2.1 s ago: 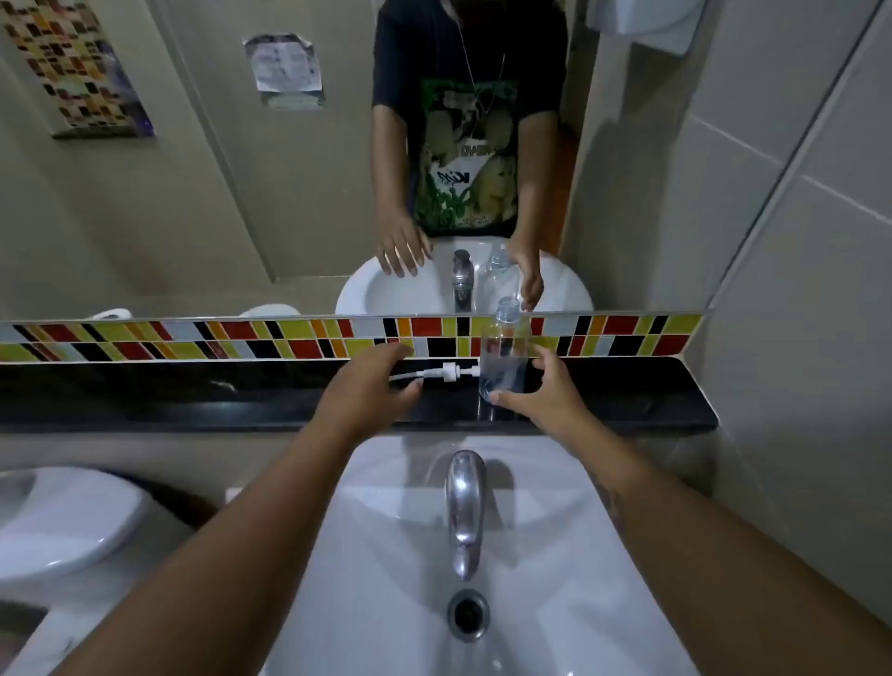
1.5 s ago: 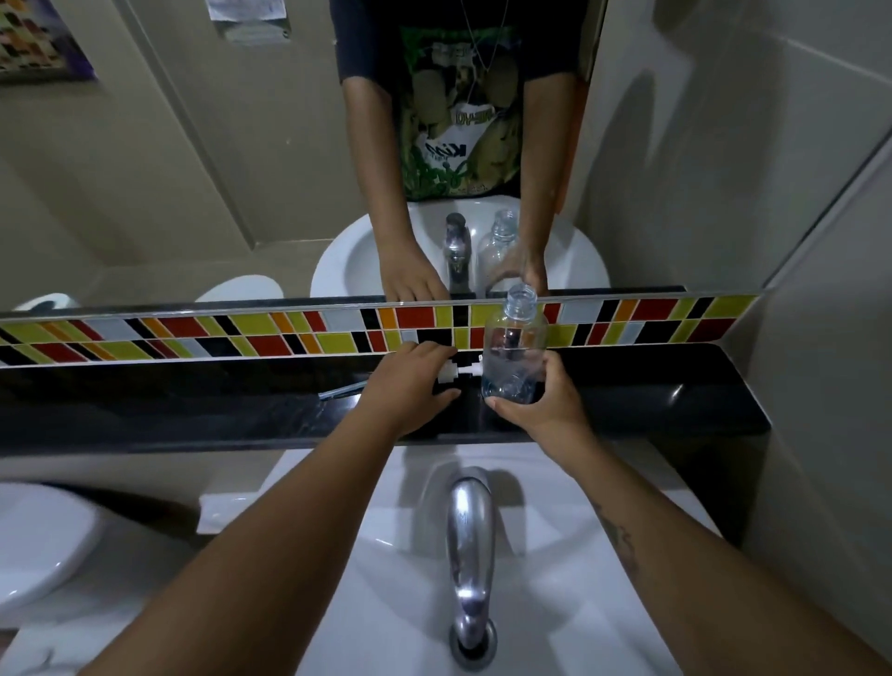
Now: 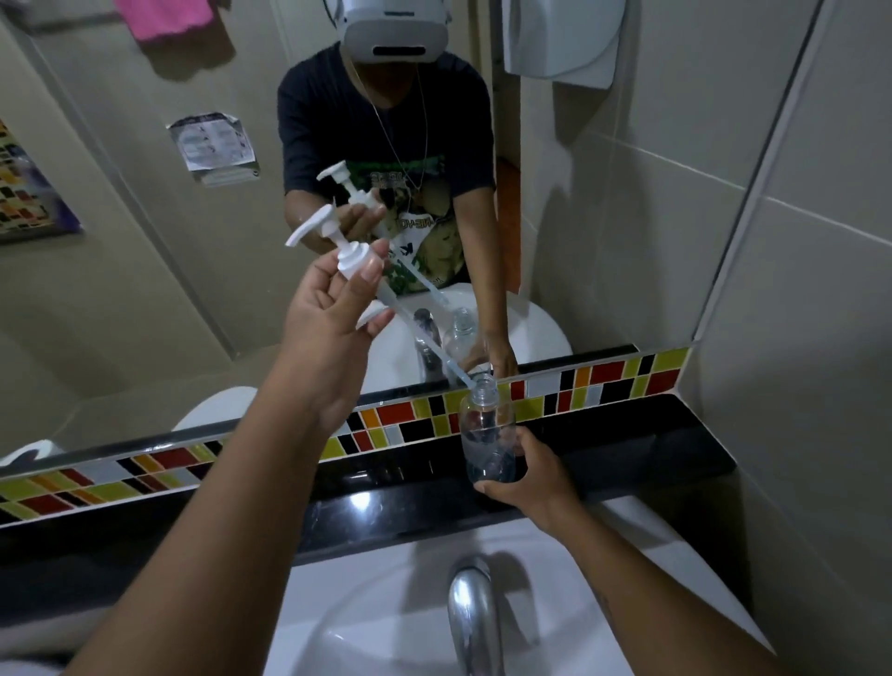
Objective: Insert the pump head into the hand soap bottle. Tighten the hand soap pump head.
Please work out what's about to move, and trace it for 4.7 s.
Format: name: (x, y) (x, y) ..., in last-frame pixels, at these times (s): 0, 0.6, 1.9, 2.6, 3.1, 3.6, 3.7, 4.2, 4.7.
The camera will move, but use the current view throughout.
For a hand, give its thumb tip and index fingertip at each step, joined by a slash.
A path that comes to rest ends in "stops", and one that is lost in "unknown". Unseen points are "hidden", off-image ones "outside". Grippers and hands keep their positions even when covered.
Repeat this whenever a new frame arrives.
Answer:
white soap pump head: (355, 259) (441, 298) (485, 376) (482, 376) (484, 376) stops
left hand: (377, 263)/(370, 245) (454, 313)/(448, 292) (493, 394)/(487, 369) (510, 445)/(475, 385) (508, 490)/(479, 418) (505, 483)/(479, 424) stops
right hand: (475, 488)/(496, 443) (475, 489)/(495, 443) (474, 487)/(496, 442) (504, 492)/(520, 414) (482, 399)/(487, 346) (469, 395)/(482, 371) (465, 395)/(486, 372) (468, 384)/(474, 362) (480, 391)/(478, 358)

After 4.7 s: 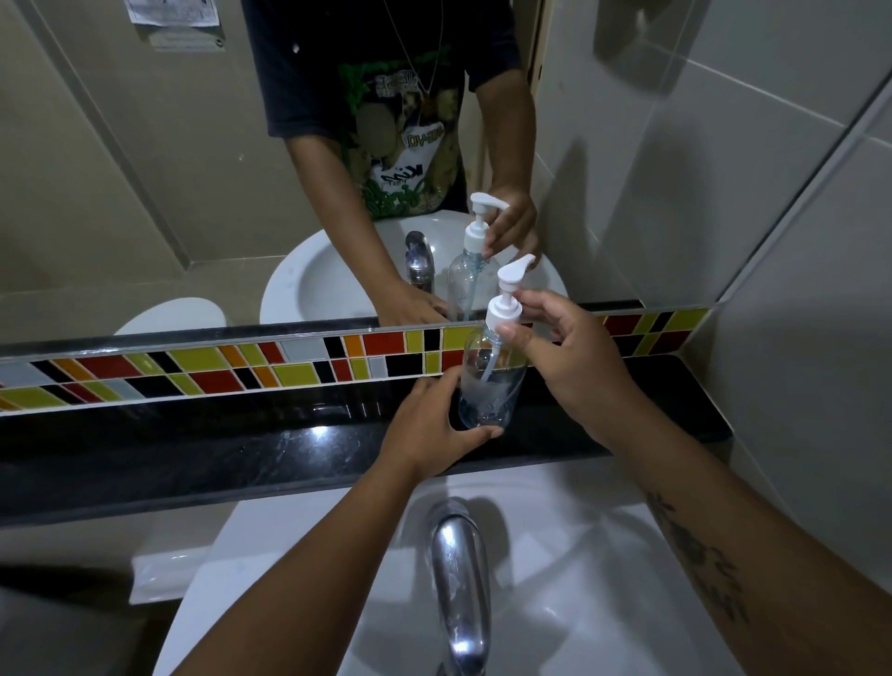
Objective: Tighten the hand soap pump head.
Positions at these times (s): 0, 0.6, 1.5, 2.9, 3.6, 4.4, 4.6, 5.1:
right hand: (498, 327)/(499, 288) (503, 323)/(499, 284) (479, 322)/(507, 297) (470, 328)/(505, 287) (487, 326)/(495, 278) (490, 325)/(489, 291) (492, 328)/(481, 289) (487, 332)/(484, 291)

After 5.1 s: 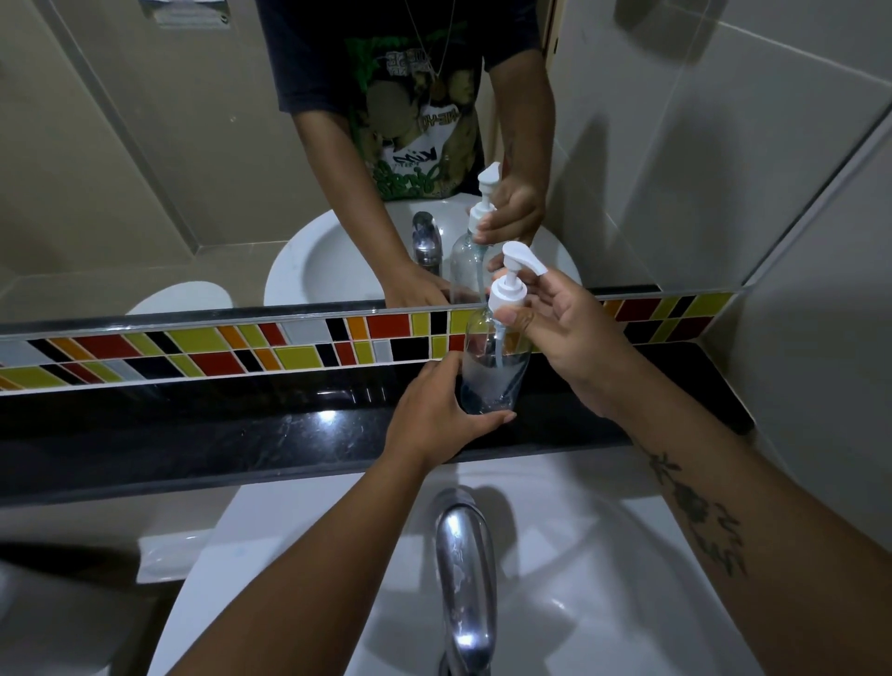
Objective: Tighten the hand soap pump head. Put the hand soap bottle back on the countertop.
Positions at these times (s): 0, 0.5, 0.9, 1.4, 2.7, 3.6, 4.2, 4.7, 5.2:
clear hand soap bottle: (495, 362) (494, 362) (494, 360) (494, 361) (492, 364) (487, 367) (468, 364) (439, 354) (439, 353)
left hand: (514, 414)/(478, 364) (513, 410)/(480, 360) (514, 411)/(479, 361) (512, 410)/(480, 359) (511, 414)/(479, 361) (495, 436)/(467, 357) (462, 421)/(451, 369) (430, 406)/(419, 359) (363, 406)/(332, 376)
right hand: (497, 313)/(495, 269) (504, 313)/(492, 275) (499, 312)/(489, 270) (493, 314)/(493, 273) (529, 266)/(508, 237) (514, 402)/(529, 342) (487, 412)/(492, 368) (452, 395)/(461, 360) (507, 401)/(537, 366)

